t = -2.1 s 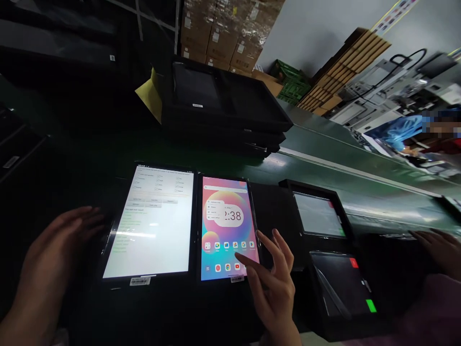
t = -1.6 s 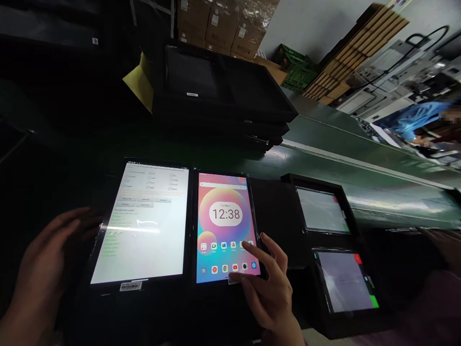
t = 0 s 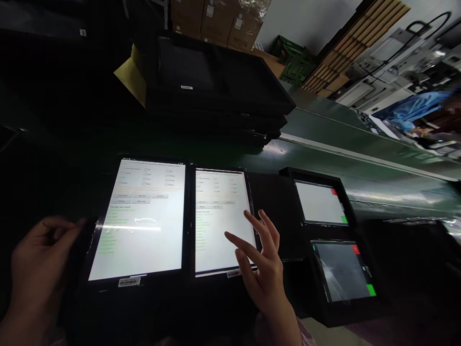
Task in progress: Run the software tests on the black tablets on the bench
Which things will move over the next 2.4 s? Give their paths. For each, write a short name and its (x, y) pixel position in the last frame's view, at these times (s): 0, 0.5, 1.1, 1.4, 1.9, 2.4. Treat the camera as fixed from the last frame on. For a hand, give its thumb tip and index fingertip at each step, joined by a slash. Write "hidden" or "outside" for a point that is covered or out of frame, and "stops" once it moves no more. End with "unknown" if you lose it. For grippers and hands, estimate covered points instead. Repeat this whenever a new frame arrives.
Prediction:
left hand: (90, 226)/(74, 230) (92, 228)/(77, 214) (113, 243)/(73, 202) (95, 246)/(69, 211) (93, 246)/(83, 221) (107, 264)/(93, 222)
right hand: (240, 246)/(226, 237) (247, 269)/(230, 271) (250, 270)/(233, 266) (244, 277)/(226, 281) (239, 274)/(221, 271) (236, 276)/(219, 272)

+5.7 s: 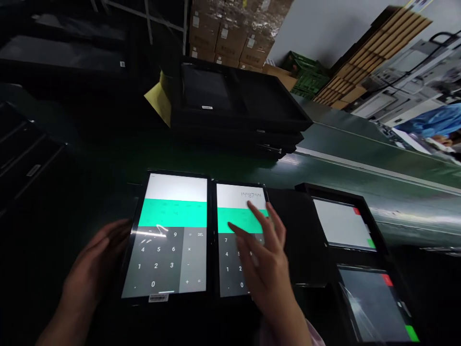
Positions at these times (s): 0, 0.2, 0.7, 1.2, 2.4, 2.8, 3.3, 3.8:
left hand: (115, 230)/(127, 223) (113, 232)/(120, 224) (118, 236)/(125, 224) (143, 226)/(139, 207) (133, 226)/(133, 209) (135, 213)/(137, 201) (143, 197)/(144, 185) (144, 206)/(143, 187)
right hand: (240, 237)/(228, 226) (199, 236)/(190, 220) (195, 231)/(185, 217) (168, 254)/(154, 241) (228, 221)/(219, 210) (251, 227)/(241, 214) (254, 227)/(244, 214) (253, 231)/(243, 217)

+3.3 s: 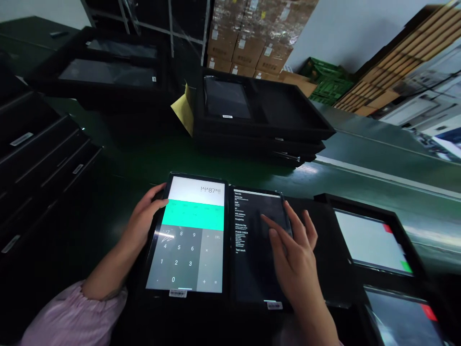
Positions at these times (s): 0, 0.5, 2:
left hand: (170, 195)/(169, 184) (171, 203)/(168, 186) (168, 205)/(167, 190)
right hand: (275, 233)/(263, 219) (273, 237)/(262, 222) (228, 245)/(218, 238)

